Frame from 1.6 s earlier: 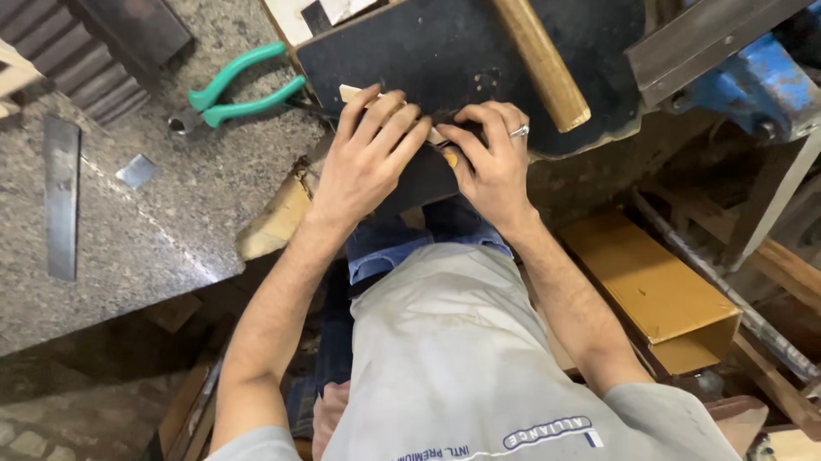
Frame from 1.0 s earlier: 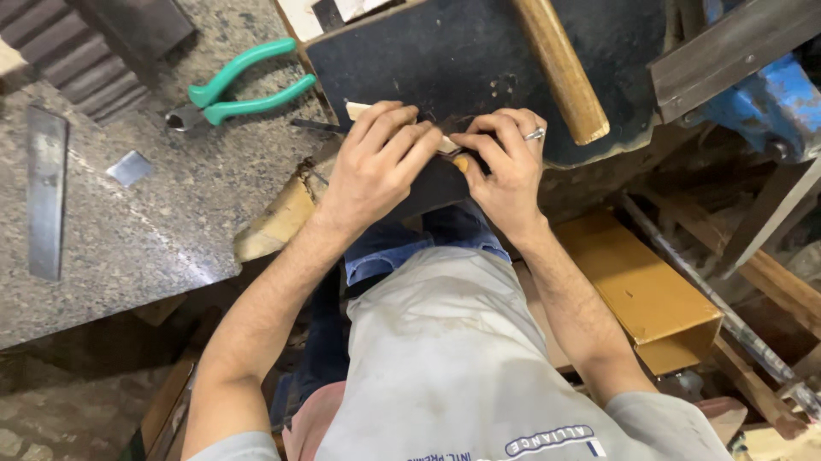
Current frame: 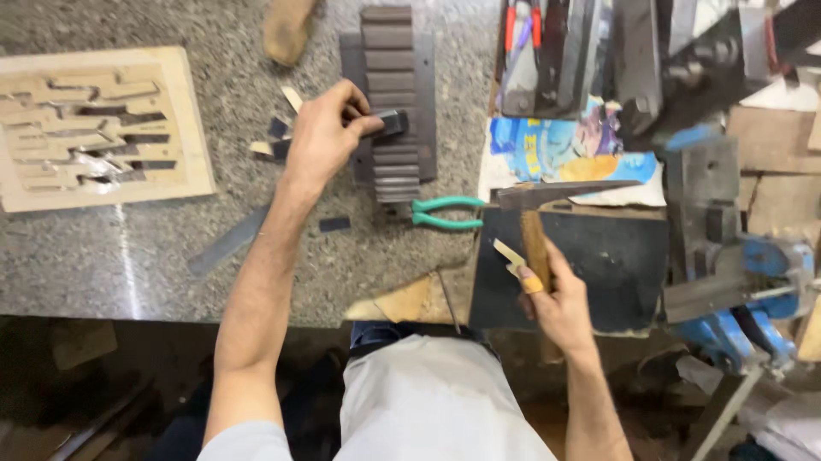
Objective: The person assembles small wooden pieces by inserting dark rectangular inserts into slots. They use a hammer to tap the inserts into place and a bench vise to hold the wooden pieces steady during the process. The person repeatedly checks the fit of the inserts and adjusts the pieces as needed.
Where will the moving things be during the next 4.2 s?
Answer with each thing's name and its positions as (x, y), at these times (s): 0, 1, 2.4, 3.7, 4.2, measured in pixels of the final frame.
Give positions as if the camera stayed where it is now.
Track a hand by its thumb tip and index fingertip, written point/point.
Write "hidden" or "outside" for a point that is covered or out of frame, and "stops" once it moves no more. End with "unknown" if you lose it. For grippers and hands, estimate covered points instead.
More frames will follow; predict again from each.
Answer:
zigzag plywood piece: (513, 260) hidden (501, 249) (496, 259) (511, 253)
bent dark steel strip: (385, 123) (365, 107) (514, 273) (497, 269) (511, 263)
wooden-handled hammer: (536, 250) (438, 189) (574, 265) stops
left hand: (381, 118)/(363, 107) (355, 91)/(342, 85) (506, 268)/(517, 258) (493, 267)/(511, 247) (500, 263)/(507, 253)
right hand: (522, 272)/(535, 235) (437, 217)/(437, 173) (526, 281)/(526, 269) (524, 283)/(522, 266) (520, 273)/(526, 260)

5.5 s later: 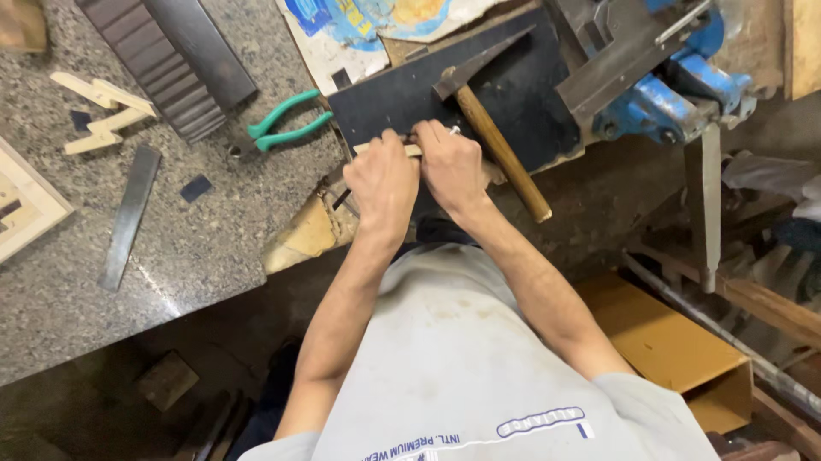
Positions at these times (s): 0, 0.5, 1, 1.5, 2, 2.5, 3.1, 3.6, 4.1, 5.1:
zigzag plywood piece: (400, 149) (391, 149) (414, 173) (421, 182) (421, 184) (423, 181) (410, 181) (409, 180) (408, 179) (393, 170)
bent dark steel strip: (344, 196) (413, 161) (409, 163) (412, 166) (413, 169) (414, 167) (392, 174) (394, 174) (396, 172) (496, 119)
left hand: (398, 153)/(393, 151) (393, 180)/(404, 165) (394, 163)/(397, 144) (401, 169)/(399, 149) (402, 169)/(400, 151) (405, 169)/(403, 151) (373, 184)/(371, 162) (369, 189)/(380, 170) (372, 185)/(382, 170) (474, 147)/(489, 112)
right hand: (414, 144)/(416, 137) (437, 173)/(437, 156) (435, 162)/(428, 148) (442, 162)/(430, 150) (436, 171)/(432, 145) (443, 165)/(426, 150) (446, 167)/(427, 151) (445, 168)/(426, 151) (446, 169)/(426, 151) (626, 163)/(647, 146)

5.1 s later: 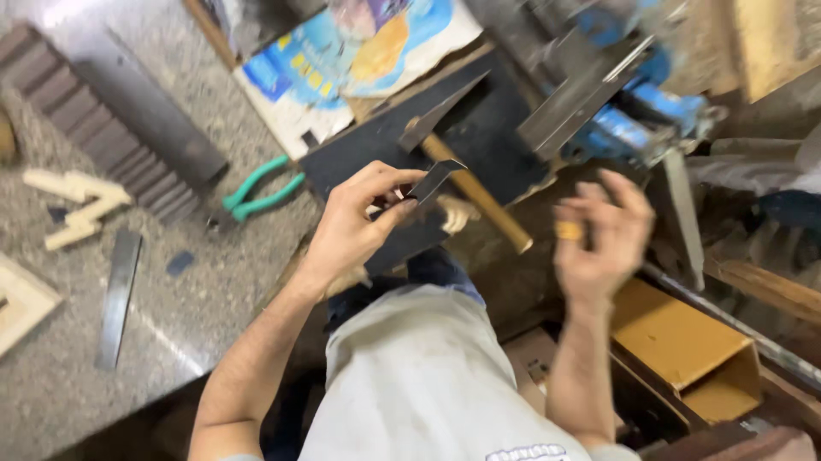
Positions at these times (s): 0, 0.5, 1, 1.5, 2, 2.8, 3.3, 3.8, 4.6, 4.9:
zigzag plywood piece: (363, 212) (355, 208) (355, 208) (355, 208) (355, 208) (355, 208) (379, 204) (375, 202) (346, 199) (342, 199)
bent dark steel strip: (430, 182) (520, 14) outside outside outside (380, 227) (363, 204) (363, 202) (333, 209) (341, 211)
long steel lever of the blue bending vise: (684, 218) (652, 246) (632, 225) (637, 231) (642, 227) (652, 226) stops
left hand: (412, 209)/(422, 177) (500, 34)/(521, 3) (490, 12)/outside (496, 9)/outside outside (369, 247)/(366, 230) (344, 208)/(344, 188) (344, 207)/(348, 192) (312, 224)/(317, 207) (320, 227)/(331, 209)
right hand: (568, 204)/(584, 190) (670, 294)/(690, 291) (660, 268)/(673, 267) (663, 274)/(674, 272) (667, 271)/(680, 267) (396, 225)/(393, 215) (391, 199)/(382, 187) (390, 200)/(373, 177) (393, 201)/(371, 187) (398, 201)/(374, 187)

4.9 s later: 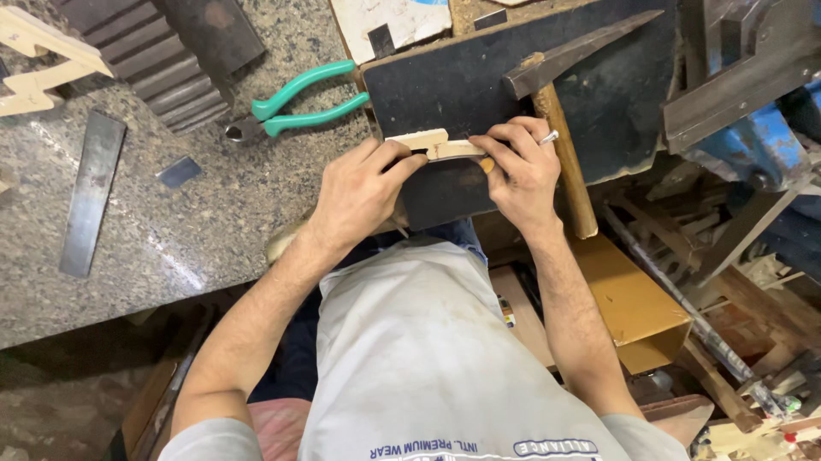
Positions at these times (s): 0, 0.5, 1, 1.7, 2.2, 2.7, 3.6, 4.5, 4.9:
zigzag plywood piece: (434, 145) (453, 143) (453, 143) (453, 143) (453, 143) (453, 143) hidden (488, 132) (438, 159)
bent dark steel strip: (428, 160) (434, 145) outside outside outside outside outside (377, 140) (415, 167)
long steel lever of the blue bending vise: (747, 241) (747, 241) (674, 226) (652, 218) (653, 218) (648, 222) (787, 252) stops
left hand: (400, 177)/(421, 158) (412, 168)/(438, 150) outside outside outside outside outside (379, 172)/(378, 148) (413, 200)/(409, 176)
right hand: (497, 159)/(476, 137) (550, 185)/(587, 150) (680, 275)/(694, 276) (678, 263)/(688, 269) (675, 267)/(683, 266) (672, 267)/(684, 265) (799, 231)/outside (506, 156)/(511, 128) (461, 223)/(474, 182)

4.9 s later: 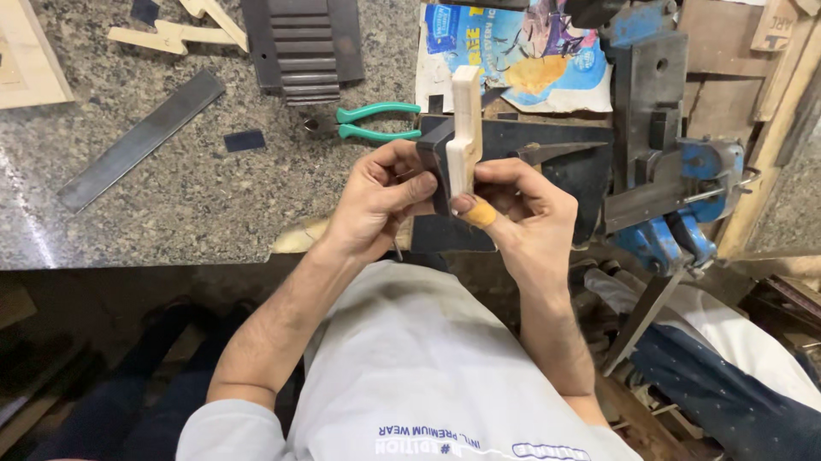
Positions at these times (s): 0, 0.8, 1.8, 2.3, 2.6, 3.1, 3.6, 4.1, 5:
zigzag plywood piece: (464, 141) (512, 184) (524, 211) (526, 214) (521, 215) (530, 219) (464, 162) stops
bent dark steel strip: (436, 154) (477, 191) (490, 209) (491, 212) (488, 213) (497, 214) (556, 169) (687, 109) (643, 98)
long steel lever of the blue bending vise: (641, 320) (641, 320) (641, 320) (641, 320) (641, 320) (641, 320) (641, 320) (602, 324) (585, 328)
left hand: (428, 179)/(428, 162) (472, 220)/(472, 191) (481, 233)/(484, 203) (483, 237)/(486, 205) (483, 236)/(485, 206) (489, 244)/(491, 211) (533, 197)/(548, 182) (677, 112)/(696, 104) (623, 91)/(650, 89)
right hand: (462, 202)/(477, 174) (481, 265)/(514, 219) (475, 305)/(522, 244) (472, 317)/(520, 251) (474, 311)/(517, 250) (490, 294)/(525, 259) (513, 232)/(530, 213) (597, 369)/(606, 374) (591, 377)/(598, 372)

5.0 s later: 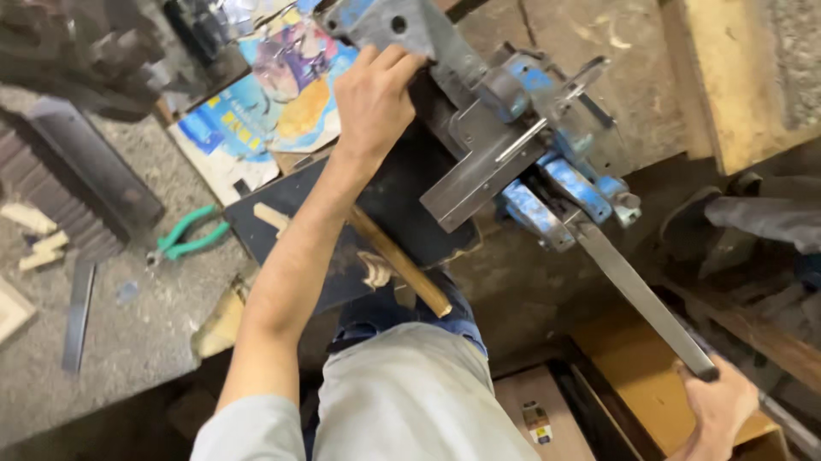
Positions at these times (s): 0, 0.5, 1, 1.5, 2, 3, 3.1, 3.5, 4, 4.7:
zigzag plywood piece: (275, 219) (275, 219) (275, 219) (275, 219) (275, 219) (116, 307) (107, 312) (81, 349) (91, 383) (235, 243)
bent dark steel strip: (428, 59) (419, 42) (421, 29) outside (221, 239) (117, 328) (114, 329) (101, 350) (126, 355) (215, 256)
long steel lever of the blue bending vise: (645, 298) (636, 293) (657, 294) (663, 286) (654, 289) stops
left hand: (401, 68)/(423, 47) (376, 57)/(400, 45) (398, 71)/(410, 47) (359, 8)/outside (202, 247)/(205, 219) (118, 350)/(120, 314) (116, 352)/(119, 316) (117, 381)/(102, 347) (140, 390)/(124, 352) (221, 278)/(211, 250)
right hand: (676, 361)/(690, 351) (654, 353)/(672, 344) (683, 362)/(710, 357) (697, 368)/(714, 359) (424, 297)/(419, 277) (151, 361)/(148, 332) (143, 367)/(143, 338) (134, 401)/(111, 376) (155, 417)/(118, 419) (264, 281)/(268, 257)

